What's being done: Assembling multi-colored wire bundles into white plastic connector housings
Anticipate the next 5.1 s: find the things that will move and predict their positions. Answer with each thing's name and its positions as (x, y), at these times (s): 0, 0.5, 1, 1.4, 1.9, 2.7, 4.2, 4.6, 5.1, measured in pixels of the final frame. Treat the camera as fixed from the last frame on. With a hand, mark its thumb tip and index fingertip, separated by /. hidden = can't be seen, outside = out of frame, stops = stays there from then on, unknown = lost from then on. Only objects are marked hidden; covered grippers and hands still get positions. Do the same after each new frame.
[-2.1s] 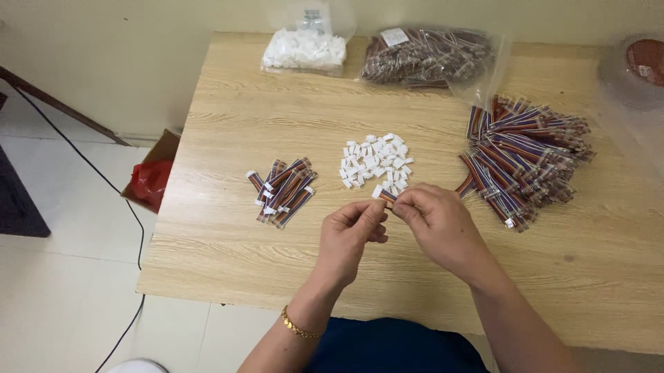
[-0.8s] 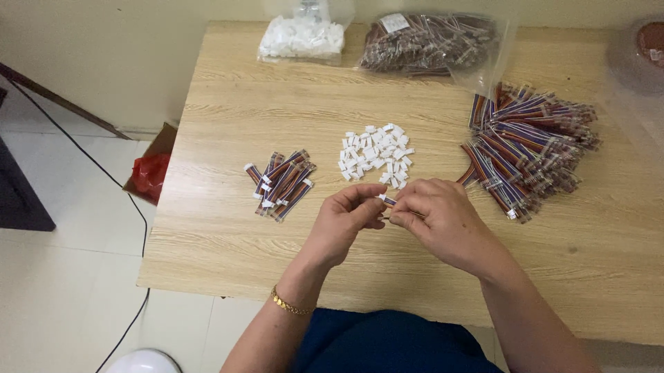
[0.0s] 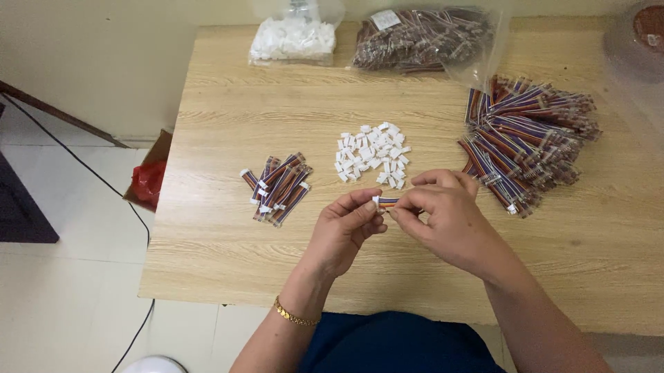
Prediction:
multicolored wire bundle with white connector: (392, 203) (394, 202) (393, 203) (393, 201) (392, 202) (354, 173) (284, 170) stops
multicolored wire bundle: hidden hidden hidden hidden hidden hidden (440, 188) (423, 202) (421, 203)
left hand: (375, 206)/(380, 193) (376, 202)/(382, 191) (376, 203)/(382, 192) (377, 203)/(381, 190) (379, 204)/(381, 191) (329, 183)/(329, 171) (431, 204)/(427, 170) (412, 207)/(418, 207) (404, 216)/(410, 216)
right hand: (396, 212)/(400, 218) (397, 212)/(400, 216) (395, 210)/(400, 217) (396, 209)/(400, 215) (392, 208)/(398, 215) (385, 199)/(383, 187) (460, 186)/(462, 189) (435, 196)/(429, 184) (433, 197)/(437, 174)

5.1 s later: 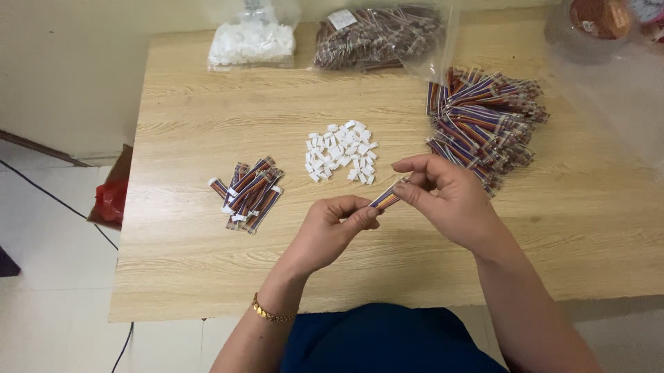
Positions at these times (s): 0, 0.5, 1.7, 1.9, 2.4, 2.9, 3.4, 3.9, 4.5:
multicolored wire bundle: (387, 197) (388, 201) (390, 197) (389, 196) (389, 188) (375, 207) (370, 210) (363, 227) (385, 210)
left hand: (373, 211)/(378, 211) (376, 213)/(381, 213) (365, 212)/(371, 213) (362, 211)/(366, 213) (361, 201)/(365, 206) (365, 207)/(365, 209) (363, 211)/(363, 212) (356, 229)/(356, 230) (322, 179)/(306, 177)
right hand: (397, 190)/(399, 167) (398, 189)/(395, 169) (413, 181)/(415, 157) (413, 180)/(417, 154) (415, 178)/(415, 159) (374, 200)/(376, 207) (372, 207)/(373, 211) (366, 224)/(370, 230) (380, 210)/(379, 215)

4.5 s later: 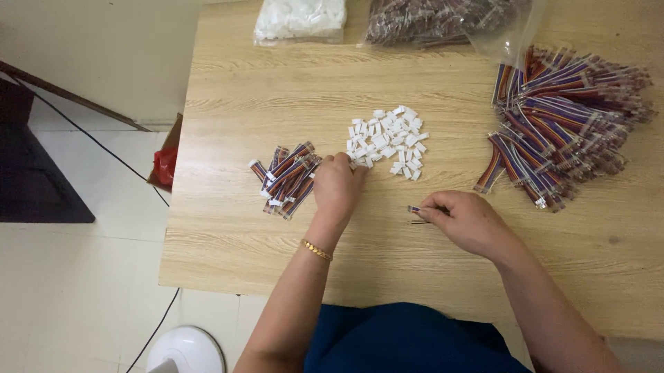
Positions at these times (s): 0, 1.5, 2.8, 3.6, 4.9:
multicolored wire bundle: (430, 212) (409, 226) (415, 224) stops
left hand: (364, 169)/(346, 166) (378, 216)/(389, 201) (381, 215)/(390, 203) (385, 215)/(391, 203) (392, 216)/(393, 202)
right hand: (424, 213)/(422, 217) (403, 225)/(404, 230) (409, 223)/(414, 228) stops

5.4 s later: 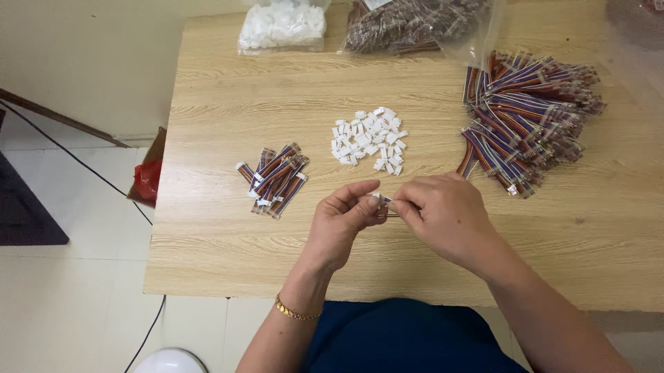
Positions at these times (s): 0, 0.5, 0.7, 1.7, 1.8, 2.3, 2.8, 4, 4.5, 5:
multicolored wire bundle: (402, 205) (403, 205) (407, 207) (429, 215) (427, 215) (412, 217) (408, 211) (410, 201) stops
white plastic connector housing: (378, 199) (379, 199) (383, 200) (403, 204) (401, 204) (390, 205) (386, 203) (391, 192) stops
left hand: (376, 200)/(376, 186) (377, 200)/(380, 191) (379, 201)/(384, 190) (401, 207)/(405, 196) (399, 205)/(405, 196) (388, 207)/(394, 198) (384, 205)/(388, 194) (388, 193)/(392, 187) stops
right hand: (394, 203)/(402, 211) (397, 204)/(401, 210) (402, 205)/(409, 213) (425, 212)/(430, 223) (421, 212)/(429, 225) (408, 215)/(414, 224) (402, 210)/(404, 218) (410, 198)/(411, 206) (404, 197)/(406, 203) (402, 199)/(407, 204)

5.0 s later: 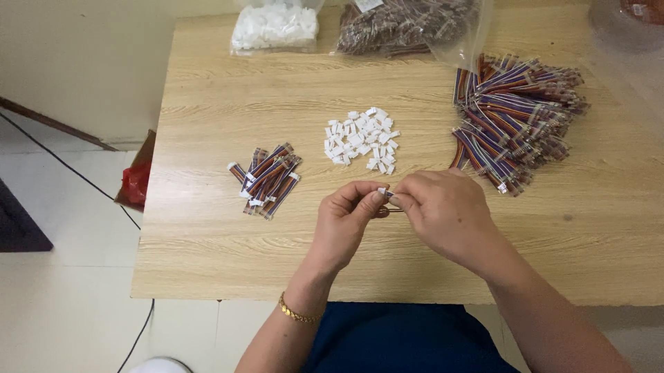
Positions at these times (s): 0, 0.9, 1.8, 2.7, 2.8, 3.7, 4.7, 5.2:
multicolored wire bundle: (402, 200) (404, 197) (405, 190) (401, 193) (401, 194) (399, 172) (393, 179) (395, 183)
white plastic connector housing: (383, 192) (385, 190) (383, 184) (382, 189) (383, 190) (373, 163) (370, 168) (374, 173)
left hand: (380, 194)/(384, 187) (383, 192)/(387, 184) (381, 186)/(385, 179) (382, 190)/(385, 185) (384, 191)/(387, 186) (360, 178)/(370, 179) (373, 182)/(375, 183) (369, 185)/(374, 187)
right hand: (395, 196)/(401, 201) (400, 196)/(408, 202) (402, 189)/(401, 194) (394, 192)/(399, 197) (394, 194)/(403, 199) (411, 175)/(408, 184) (386, 183)/(379, 177) (391, 185)/(392, 191)

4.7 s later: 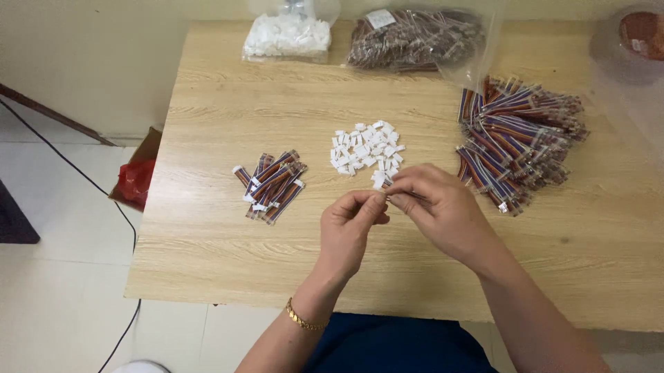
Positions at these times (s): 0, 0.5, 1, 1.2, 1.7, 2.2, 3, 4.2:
multicolored wire bundle: (402, 193) (402, 197) (400, 203) stops
white plastic connector housing: (380, 181) (382, 186) (377, 193) (375, 198) stops
right hand: (395, 196)/(388, 190) (399, 199)/(399, 205) (392, 209)/(394, 216) stops

